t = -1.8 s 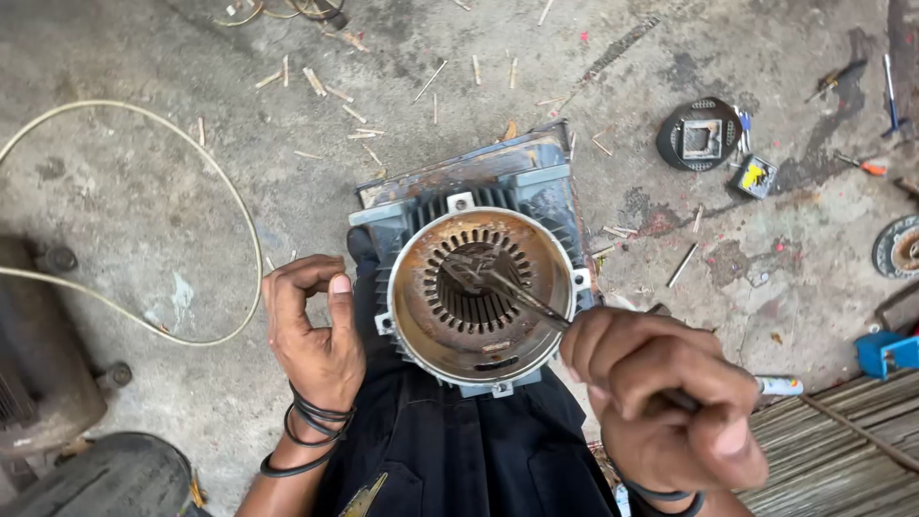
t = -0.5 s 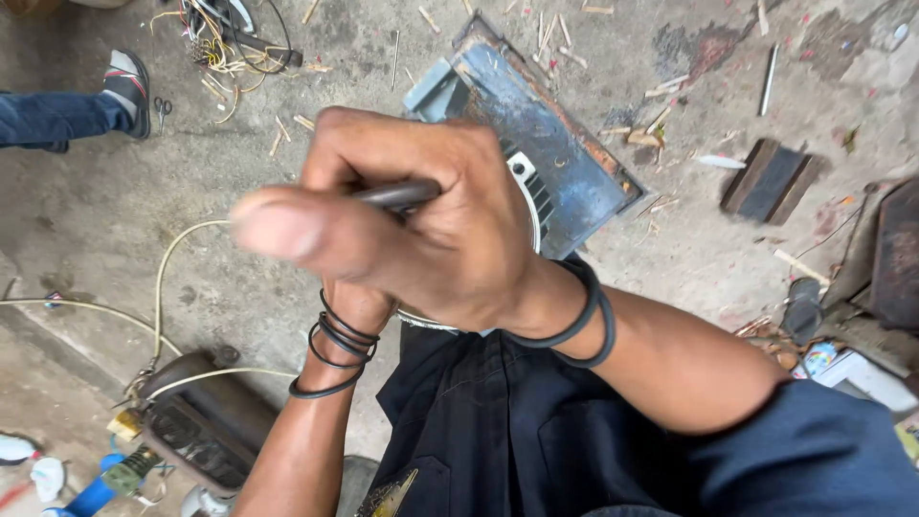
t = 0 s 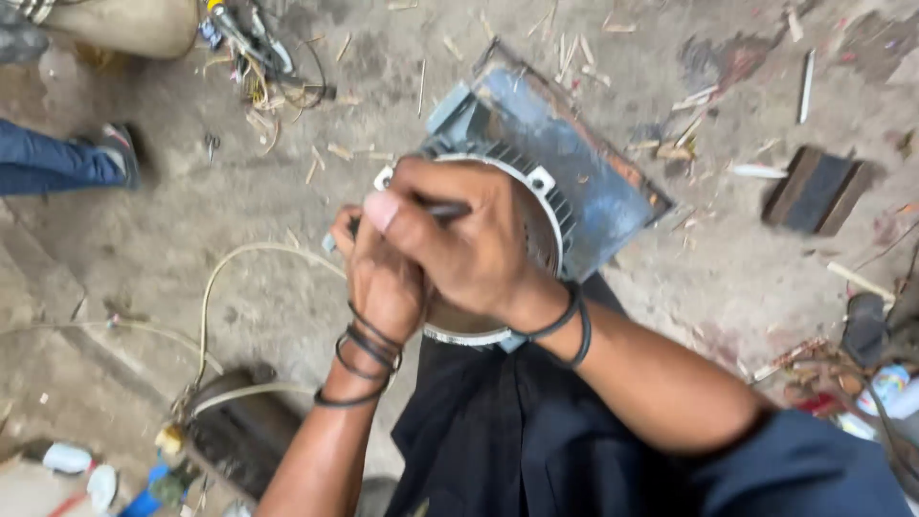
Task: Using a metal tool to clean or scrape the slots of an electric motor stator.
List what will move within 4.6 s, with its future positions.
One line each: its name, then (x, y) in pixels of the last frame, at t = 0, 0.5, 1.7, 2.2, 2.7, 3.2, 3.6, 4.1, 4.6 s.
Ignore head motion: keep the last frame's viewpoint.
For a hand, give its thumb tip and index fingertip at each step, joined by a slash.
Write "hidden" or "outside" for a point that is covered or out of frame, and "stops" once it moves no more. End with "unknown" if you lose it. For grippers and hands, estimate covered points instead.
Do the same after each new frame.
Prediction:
long bent metal rod tool with looped handle: (442, 213) (490, 244) (495, 261) (473, 234) (396, 219) (362, 268) (346, 237) (415, 246) (441, 254)
left hand: (433, 245)/(433, 228) (385, 253)/(387, 245) (325, 222)/(350, 218) (354, 230)/(363, 216) (356, 229)/(362, 221) (346, 229)/(349, 216) (343, 233)/(347, 213) (341, 229)/(345, 211) (336, 228)/(340, 215)
right hand: (383, 210)/(403, 237) (480, 203)/(451, 211) (527, 279)/(504, 279) (570, 286)/(552, 298) (408, 248)/(450, 309) (331, 338)/(391, 330) (330, 258)/(399, 314) (468, 268)/(463, 288) (522, 278)/(468, 279)

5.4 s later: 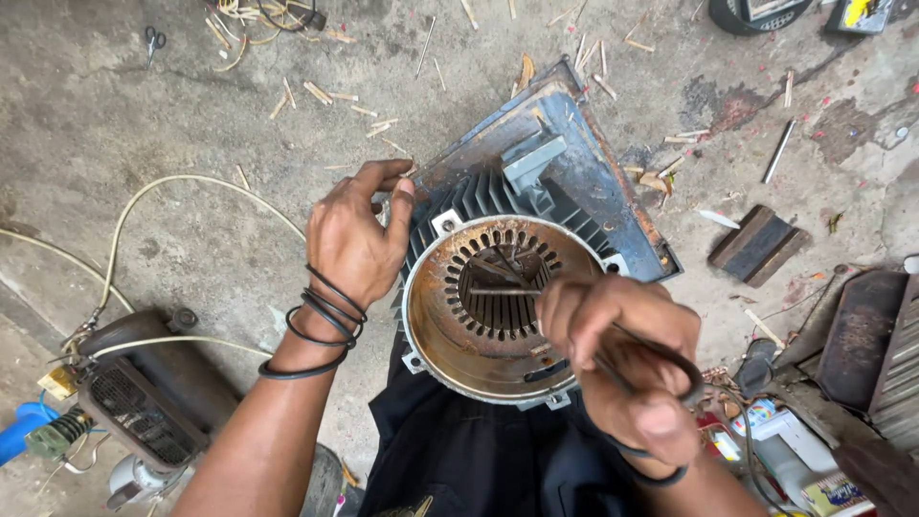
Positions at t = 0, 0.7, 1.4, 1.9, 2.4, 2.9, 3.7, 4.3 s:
long bent metal rod tool with looped handle: (567, 309) (578, 320) (655, 377) (663, 362) (562, 317) (531, 301) (561, 328) (597, 331)
left hand: (403, 185)/(403, 166) (404, 178)/(406, 163) (392, 162)/(392, 152) (397, 156)/(396, 142) (396, 157)/(396, 145) (392, 161)/(393, 144) (396, 153)/(396, 141) (397, 165)/(395, 148)
right hand: (645, 408)/(585, 360) (705, 385)/(603, 363) outside/(720, 415) outside/(722, 411) (681, 378)/(577, 348) (594, 345)/(537, 336) (699, 477)/(581, 383) (834, 457)/(657, 387)

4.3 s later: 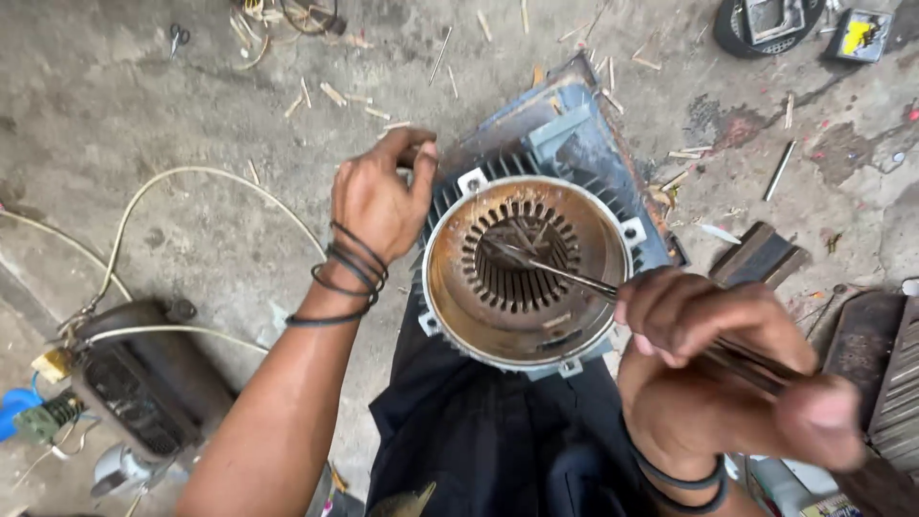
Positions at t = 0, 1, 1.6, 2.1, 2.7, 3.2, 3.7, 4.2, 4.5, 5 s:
long bent metal rod tool with looped handle: (625, 297) (591, 282) (597, 283) (605, 295) (594, 282) (634, 293) (649, 285) (648, 281) (622, 264) (708, 333)
left hand: (426, 152)/(424, 137) (421, 154)/(421, 143) (422, 149)/(422, 138) (422, 149)/(422, 138) (415, 150)/(421, 139) (416, 141)/(421, 133) (412, 127)/(420, 119) stops
right hand: (848, 398)/(680, 350) (665, 323)/(591, 313) (675, 344)/(602, 329) (693, 376)/(609, 345) (610, 329)/(565, 315) (750, 384)/(639, 351) (704, 330)/(648, 345) (714, 338)/(641, 331) (641, 317)/(578, 288) (900, 498)/(719, 416)

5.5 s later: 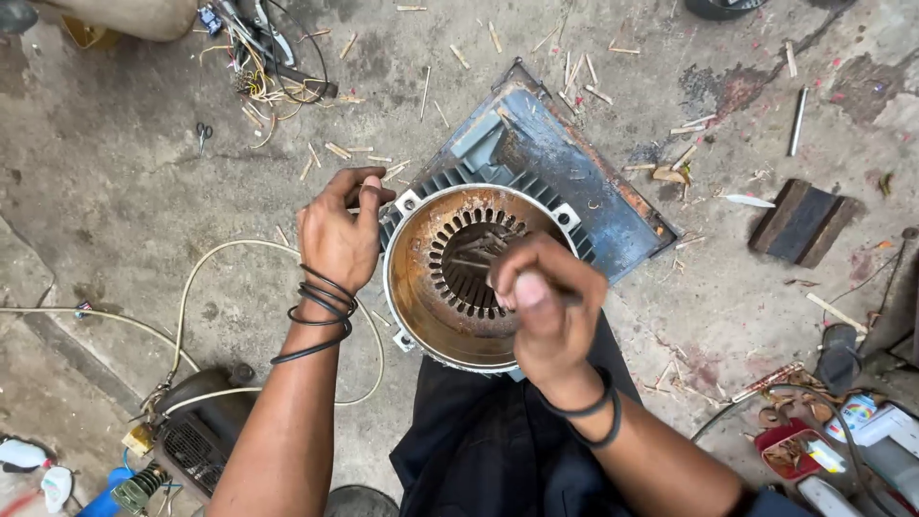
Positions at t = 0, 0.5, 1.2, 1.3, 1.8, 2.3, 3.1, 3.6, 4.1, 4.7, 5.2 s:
long bent metal rod tool with looped handle: (517, 276) (586, 274) (508, 284) (487, 284) (435, 306) (455, 322) (423, 390) (418, 389) (433, 389) (396, 377) (388, 402)
left hand: (370, 182)/(385, 177) (372, 184)/(379, 192) (373, 194)/(379, 195) (377, 196)/(383, 197) (376, 191)/(381, 192) (376, 188)/(379, 192) (382, 179)/(390, 190) (386, 177)/(394, 184) (382, 175)/(388, 184) (365, 161)/(374, 173) (391, 338)/(369, 319)
right hand: (538, 282)/(500, 299) (781, 298)/(649, 308) (606, 299)/(620, 273) (575, 298)/(597, 271) (470, 357)/(465, 317) (518, 320)/(518, 347) outside/(522, 400) outside/(517, 394) outside/(516, 401) outside/(473, 420) outside/(461, 474)

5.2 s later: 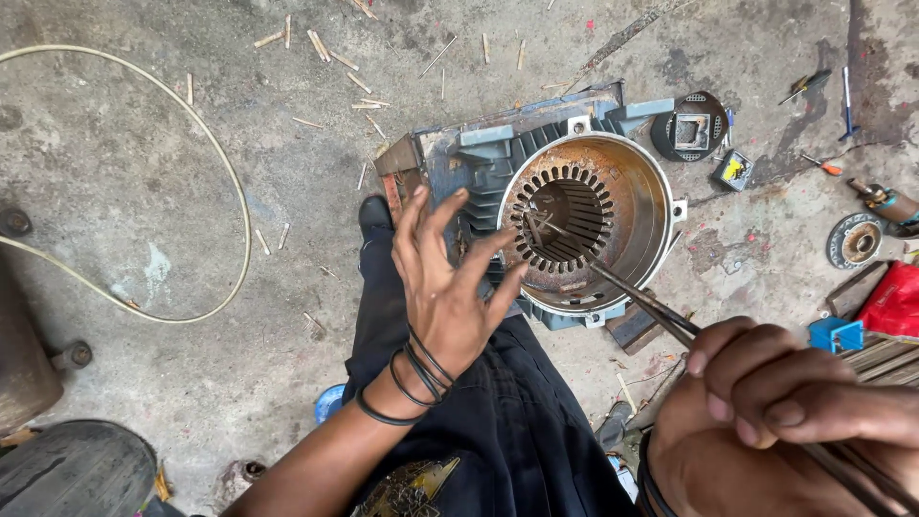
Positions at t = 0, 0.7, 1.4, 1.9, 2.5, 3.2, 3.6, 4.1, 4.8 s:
long bent metal rod tool with looped handle: (704, 345) (688, 312) (701, 244) (687, 210) (663, 192) (676, 215) (677, 213) (676, 214) (674, 200)
left hand: (530, 265)/(513, 237) (552, 247)/(479, 142) (545, 271)/(493, 142) (517, 273)/(491, 152) (519, 257)/(483, 150) (514, 263)/(484, 150) (515, 261)/(488, 148) (515, 261)/(487, 149) (469, 239)/(488, 148)
right hand: (854, 494)/(803, 431) (902, 502)/(779, 402) (878, 253)/(851, 282) (878, 211)/(831, 230) (837, 196)/(793, 227) (811, 218)/(808, 245) (817, 211)/(805, 239) (817, 211)/(806, 244) (770, 223)/(796, 221)

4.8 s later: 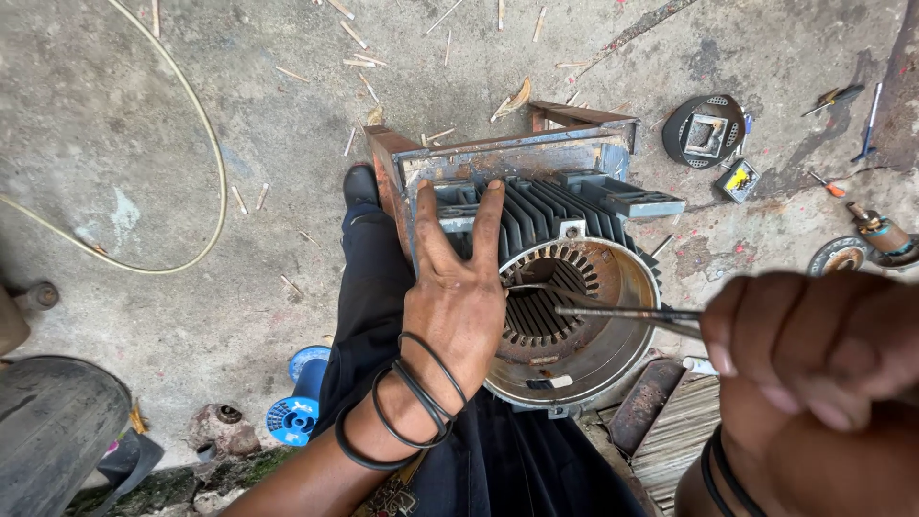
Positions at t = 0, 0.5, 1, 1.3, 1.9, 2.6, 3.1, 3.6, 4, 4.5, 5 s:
long bent metal rod tool with looped handle: (701, 325) (702, 350) (644, 375) (643, 365) (694, 408) outside outside outside (769, 467) (729, 408) (918, 515)
left hand: (464, 276)/(492, 183) (486, 279)/(488, 178) (498, 252)/(458, 183) (500, 244)/(460, 177) (521, 244)/(488, 184) (541, 325)/(535, 286) (516, 322)/(523, 283) (524, 308)/(522, 281) (516, 309)/(530, 259) (500, 312)/(541, 249) (496, 312)/(545, 248)

